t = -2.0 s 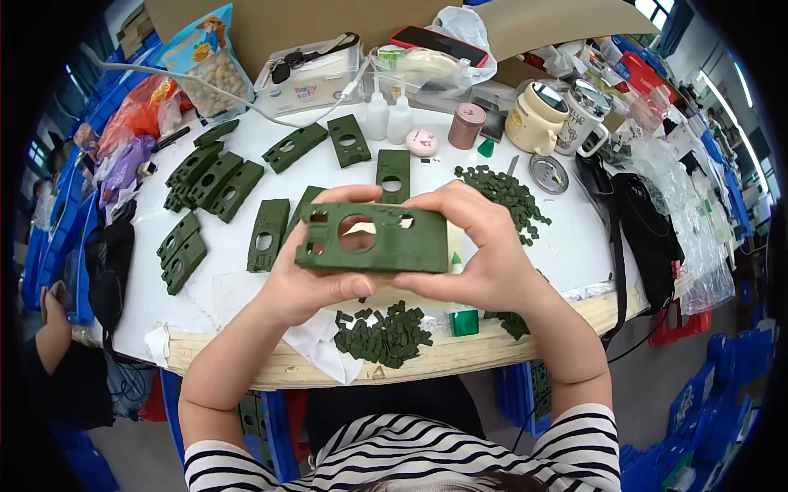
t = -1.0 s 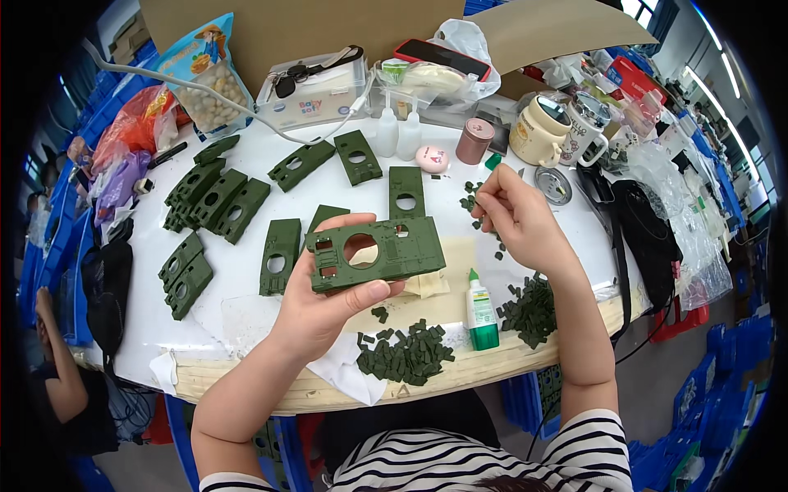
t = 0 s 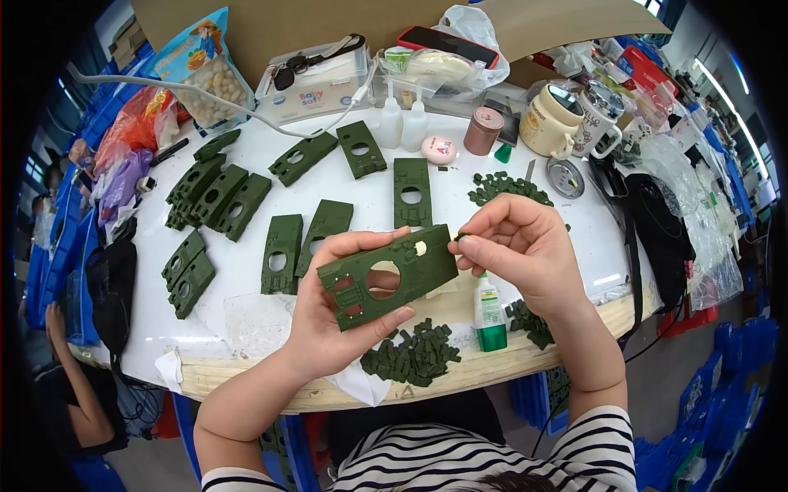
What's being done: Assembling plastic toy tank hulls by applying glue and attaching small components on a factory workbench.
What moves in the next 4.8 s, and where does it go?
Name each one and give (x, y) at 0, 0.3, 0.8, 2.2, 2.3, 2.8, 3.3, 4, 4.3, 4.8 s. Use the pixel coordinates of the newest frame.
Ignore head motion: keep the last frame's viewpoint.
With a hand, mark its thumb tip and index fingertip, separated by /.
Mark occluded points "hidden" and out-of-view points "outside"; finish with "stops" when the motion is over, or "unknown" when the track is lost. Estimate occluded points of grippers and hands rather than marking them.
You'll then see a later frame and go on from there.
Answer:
green toy tank hull: (389, 276) (391, 282) (394, 286) (396, 292) (395, 292) (395, 292) (350, 236) (355, 236) (355, 235) (373, 263)
small green plastic hatch cover: (462, 239) (443, 255) (443, 256) (431, 259) (430, 260) (431, 260) hidden hidden hidden hidden
small green rectangular plastic piece: hidden hidden hidden hidden hidden hidden hidden hidden (384, 331) (491, 228)
left hand: (406, 316)/(385, 240) (409, 319)/(391, 246) (414, 323)/(396, 250) (419, 328)/(400, 260) (419, 328)/(400, 260) (418, 327)/(398, 258) (381, 273)/(336, 191) (384, 274)/(340, 192) (381, 273)/(343, 195) (376, 304)/(353, 226)
right hand: (464, 246)/(460, 233) (456, 261)/(443, 244) (452, 267)/(450, 257) (440, 268)/(449, 261) (440, 268)/(449, 261) (442, 268)/(453, 259) (438, 295)/(451, 290) (419, 335)/(411, 328) (408, 340)/(401, 333) (492, 240)/(481, 218)

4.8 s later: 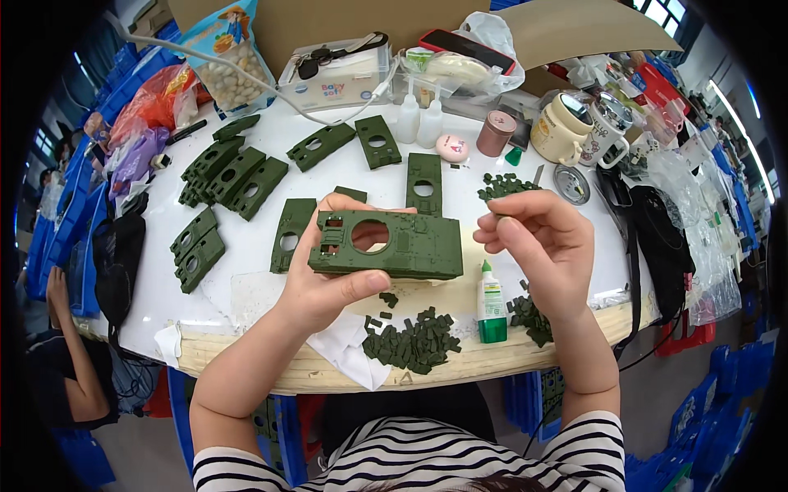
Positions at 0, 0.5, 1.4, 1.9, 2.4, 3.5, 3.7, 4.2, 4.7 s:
green toy tank hull: (385, 244) (407, 267) (433, 293) (431, 293) (429, 293) (436, 300) (439, 302) (439, 305) (424, 313)
small green rectangular plastic piece: (499, 218) (468, 224) (428, 268) (426, 269) (426, 269) hidden hidden hidden hidden
left hand: (385, 282)/(368, 209) (398, 277)/(408, 213) (439, 316)/(431, 223) (440, 316)/(427, 225) (438, 319)/(429, 228) (428, 318)/(442, 240) (427, 318)/(443, 249) (433, 320)/(448, 255) (405, 313)/(449, 281)
right hand: (498, 229)/(490, 208) (474, 228)/(463, 217) (441, 279)/(445, 274) (440, 279)/(447, 274) (440, 279)/(448, 273) (455, 260)/(457, 248) (453, 268)/(457, 241) (448, 277)/(454, 246) (453, 331)/(442, 242)

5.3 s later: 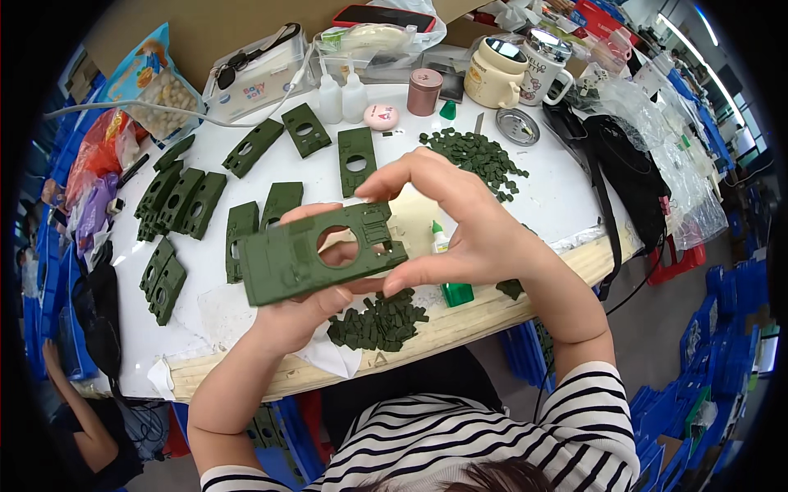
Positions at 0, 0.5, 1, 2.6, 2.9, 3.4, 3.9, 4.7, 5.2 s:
green toy tank hull: (323, 252) (311, 226) (311, 224) (308, 224) stops
small green plastic panel piece: hidden hidden (465, 213) (361, 241) stops
left hand: (350, 292)/(330, 196) (314, 246)/(327, 183) (326, 246)/(327, 178) unknown
right hand: (386, 285)/(375, 196) (487, 235)/(498, 230) (474, 215)/(485, 209) (377, 248)/(383, 238) (378, 246)/(384, 236) (372, 246)/(383, 235) (373, 247)/(384, 235) (378, 242)/(377, 232) (378, 240)/(376, 227)

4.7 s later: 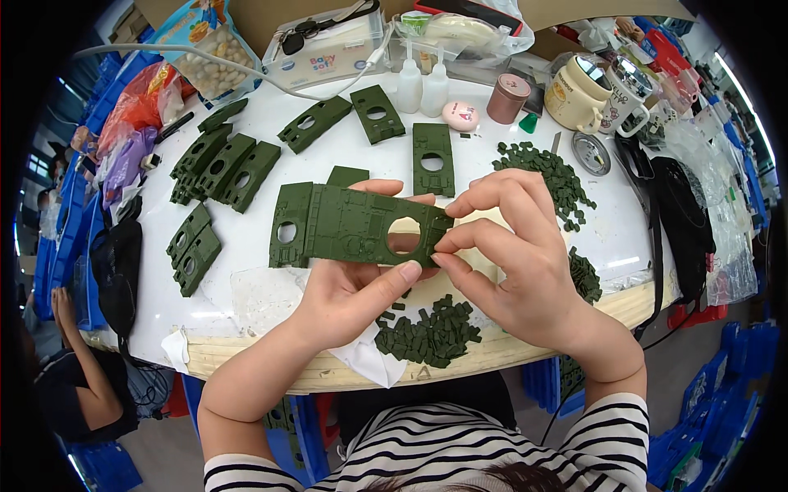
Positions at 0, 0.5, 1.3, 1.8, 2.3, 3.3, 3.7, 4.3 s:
green toy tank hull: (379, 228) (378, 228) (377, 228) (377, 216) (388, 222) (395, 230) (390, 228) (369, 214)
left hand: (415, 266)/(393, 178) (412, 268)/(391, 181) (411, 267)/(392, 180) (403, 259)/(403, 172) (384, 271)/(427, 196) (395, 261)/(432, 203) (393, 259)/(426, 192) (398, 252)/(392, 167)
right hand: (453, 256)/(459, 248) (454, 254)/(459, 243) (454, 255)/(461, 245) (468, 234)/(470, 219) (443, 276)/(437, 260) (468, 238)/(465, 218) (473, 220)/(468, 208) (435, 268)/(438, 247)

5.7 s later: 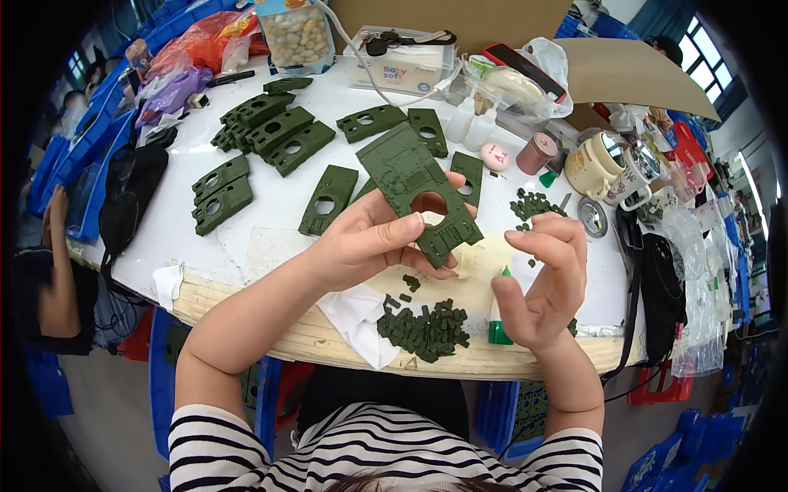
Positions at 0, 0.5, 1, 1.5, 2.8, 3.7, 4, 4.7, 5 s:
green toy tank hull: (420, 193) (427, 203) (430, 215) (429, 193) (413, 203) (402, 177) (338, 125) (279, 130) (279, 130)
left hand: (426, 214)/(453, 176) (415, 208)/(460, 205) (422, 222)/(463, 228) (419, 209)/(453, 185) (437, 245)/(446, 191) (409, 204)/(420, 168) (320, 138)/(337, 127) (269, 220)/(265, 197) (257, 209)/(248, 193)
right hand: (490, 267)/(512, 239) (561, 204)/(562, 178) (551, 188)/(542, 169) (491, 235)/(508, 221) (463, 260)/(475, 247) (493, 250)/(511, 245) (508, 220)/(519, 231) (490, 225)/(504, 235) (494, 222)/(508, 230)

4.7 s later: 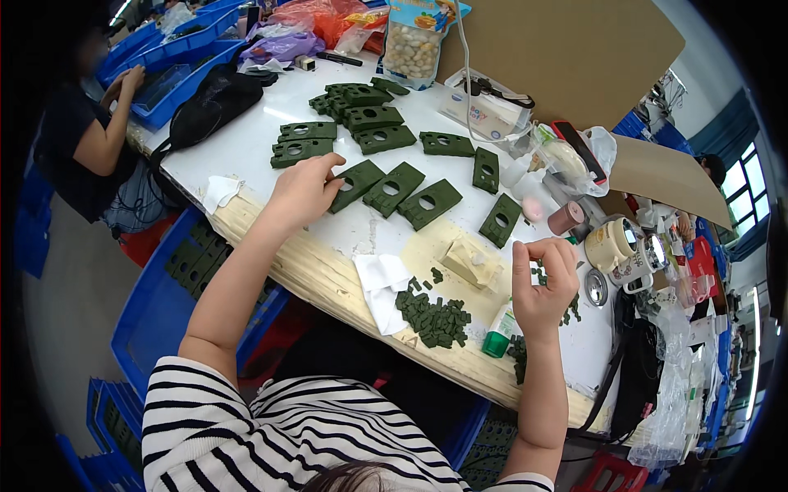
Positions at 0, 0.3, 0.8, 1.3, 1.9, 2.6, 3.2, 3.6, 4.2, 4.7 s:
green toy tank hull: (300, 151) (302, 151) (346, 159) (509, 229) (498, 242) (495, 248) stops
small green plastic hatch cover: hidden hidden hidden hidden (547, 247) (521, 255) (513, 254) stops
left hand: (337, 182)/(340, 163) (331, 169)/(329, 153) (335, 182)/(331, 156) (482, 243)/(514, 208) (470, 265)/(507, 225) (469, 273)/(501, 233) (470, 275)/(504, 236) unknown
right hand: (517, 247)/(525, 258) (521, 245)/(530, 255) (551, 239)/(559, 243) (533, 276)/(535, 271) (546, 254)/(548, 251) (522, 261)/(525, 254) (514, 263)/(520, 259) stops

